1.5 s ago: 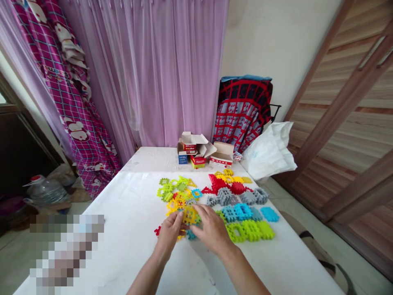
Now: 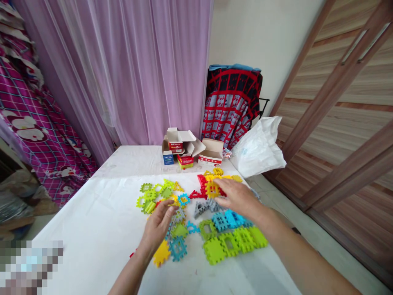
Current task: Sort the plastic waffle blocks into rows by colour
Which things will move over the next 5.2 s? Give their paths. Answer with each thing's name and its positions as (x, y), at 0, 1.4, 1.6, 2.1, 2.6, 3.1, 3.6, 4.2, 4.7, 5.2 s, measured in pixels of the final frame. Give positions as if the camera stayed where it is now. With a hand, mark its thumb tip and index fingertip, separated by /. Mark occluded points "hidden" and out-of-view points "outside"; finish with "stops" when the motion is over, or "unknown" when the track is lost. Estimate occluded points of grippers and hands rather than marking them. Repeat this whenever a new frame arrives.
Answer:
yellow square waffle block: (212, 189) (217, 171) stops
grey window waffle block: (179, 216) (179, 216) (179, 216) (179, 216) (179, 216) (182, 210) (186, 205) (192, 218) (191, 219) (223, 191)
left hand: (175, 209)/(174, 206) (132, 212)/(129, 209) (135, 210)/(133, 207) (147, 209)/(148, 204) (172, 226)/(178, 214) (171, 210)/(170, 212) (195, 217)/(186, 216) (202, 226)/(192, 227) (198, 222)/(190, 232) (162, 220)/(158, 217)
right hand: (218, 198)/(213, 185) (225, 173)/(217, 167) (224, 172)/(218, 166) (226, 198)/(219, 193) (239, 191)/(233, 186) (256, 189)/(249, 183) (204, 216)/(198, 198) (207, 211)/(198, 208) (204, 231)/(198, 215) (228, 199)/(222, 186)

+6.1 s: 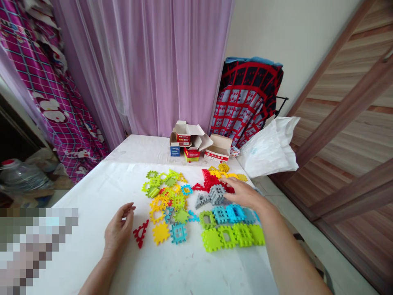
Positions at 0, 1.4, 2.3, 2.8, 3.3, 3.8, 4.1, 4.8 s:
blue window waffle block: (178, 234) (179, 233) (180, 220) (178, 217) (186, 234) (193, 232) (190, 248) (222, 225)
left hand: (133, 212)/(133, 206) (180, 249)/(180, 232) (174, 217)/(180, 221) (173, 219)/(169, 221) (185, 226)/(181, 233) (193, 233)/(190, 229) (192, 246)/(189, 241) (170, 226)/(171, 220)
right hand: (225, 194)/(218, 181) (239, 194)/(231, 189) (189, 232)/(185, 217) (180, 234)/(184, 218) (198, 250)/(190, 221) (199, 246)/(200, 224) (196, 261)/(191, 238) (228, 240)/(222, 219)

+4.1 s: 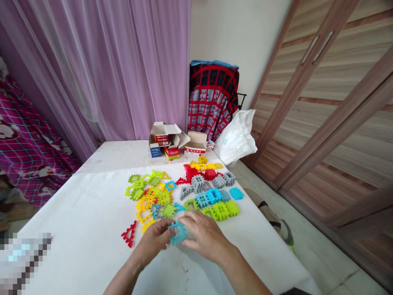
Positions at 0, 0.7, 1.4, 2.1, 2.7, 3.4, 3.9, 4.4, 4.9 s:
blue window waffle block: (177, 233) (203, 208) (204, 199) (202, 200) stops
grey arch waffle block: hidden hidden hidden hidden (153, 212) (153, 212) (157, 211) (159, 200) (159, 198)
blue triangle waffle block: hidden hidden hidden hidden (155, 211) (155, 211) (156, 208) (155, 208) (149, 201)
solid green waffle block: (168, 211) (168, 211) (168, 211) (168, 211) (168, 211) (154, 223) (154, 219) (149, 216) (144, 212)
left hand: (178, 230)/(177, 228) (157, 220)/(158, 215) (145, 224)/(147, 215) (124, 214)/(125, 207) (124, 215)/(126, 208) (148, 228)/(148, 217) (144, 233)/(148, 220) (139, 221)/(139, 209) (143, 218)/(137, 201)
right hand: (184, 242)/(177, 225) (209, 219)/(203, 203) (208, 207)/(203, 193) (185, 212)/(182, 213) (173, 215)/(170, 214) (162, 229)/(157, 224) (164, 217)/(159, 214) (161, 197)/(158, 196) (162, 189)/(163, 189)

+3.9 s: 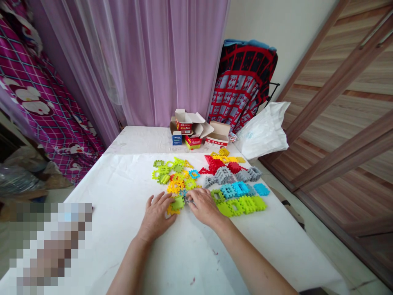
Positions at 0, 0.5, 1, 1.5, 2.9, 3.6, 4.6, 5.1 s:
grey arch waffle block: (186, 196) (189, 186) (188, 184) (186, 179) (188, 193) (185, 204) (179, 199) (181, 197)
blue triangle waffle block: (184, 193) (184, 193) (177, 185) (178, 179) (184, 190) (171, 193) (179, 214) (179, 214)
solid green waffle block: (177, 202) (173, 199) (169, 195) (165, 191) hidden hidden (163, 192) (163, 192)
left hand: (172, 214)/(175, 203) (168, 203)/(167, 192) (172, 200)/(167, 185) (173, 200)/(171, 191) (170, 199)/(170, 189) (167, 196)/(164, 192) (174, 199)/(174, 205) (176, 200)/(175, 200)
right hand: (192, 202)/(187, 199) (191, 184)/(188, 182) (191, 176)/(191, 176) (187, 175)/(189, 174) (184, 196)/(186, 194) (183, 198)/(183, 201) (180, 206)/(182, 189) (187, 202)/(185, 195)

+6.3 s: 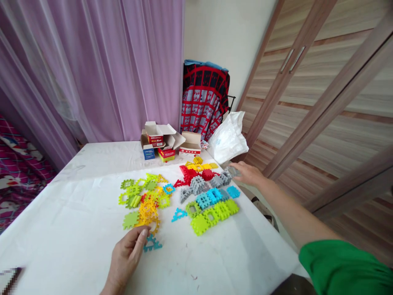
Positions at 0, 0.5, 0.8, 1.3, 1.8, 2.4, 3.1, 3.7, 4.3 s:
grey arch waffle block: (232, 171) (226, 175) stops
blue triangle waffle block: (152, 243) (152, 243) (152, 243) (152, 243) (149, 246) (159, 226) (156, 234) (161, 233) (178, 214)
left hand: (147, 233)/(149, 232) (132, 229)/(135, 232) (132, 229)/(135, 230) (128, 227)/(134, 230) (132, 239)/(131, 232) (144, 233)/(145, 226) (150, 233)/(153, 226) (156, 243)/(155, 238) (170, 219)/(169, 215)
right hand: (234, 178)/(228, 167) (232, 177)/(223, 170) (232, 178)/(223, 170) (228, 176)/(221, 168) (156, 249)/(155, 241) (168, 228)/(166, 231) (169, 245)/(163, 237) (182, 235)/(176, 238) (181, 241)/(176, 246)

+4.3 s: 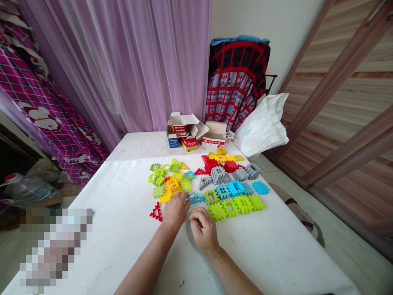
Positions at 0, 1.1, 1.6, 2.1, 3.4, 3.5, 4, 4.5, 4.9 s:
blue arch waffle block: (189, 175) (189, 175) (189, 175) (189, 175) (173, 200) (173, 204) (185, 206) (236, 187) (237, 185)
left hand: (188, 201)/(188, 197) (192, 204)/(191, 201) (153, 191)/(154, 188) (146, 192)/(148, 189) (169, 200)/(169, 203) (171, 202)/(170, 206) (169, 202)/(172, 205) (165, 198)/(167, 199) (164, 197)/(166, 197)
right hand: (196, 221)/(191, 223) (195, 219)/(190, 223) (195, 212)/(188, 211) (193, 181)/(189, 180) (175, 209)/(177, 189) (177, 214)/(175, 191) (185, 217)/(183, 199) (232, 190)/(241, 187) (234, 187)/(244, 186)

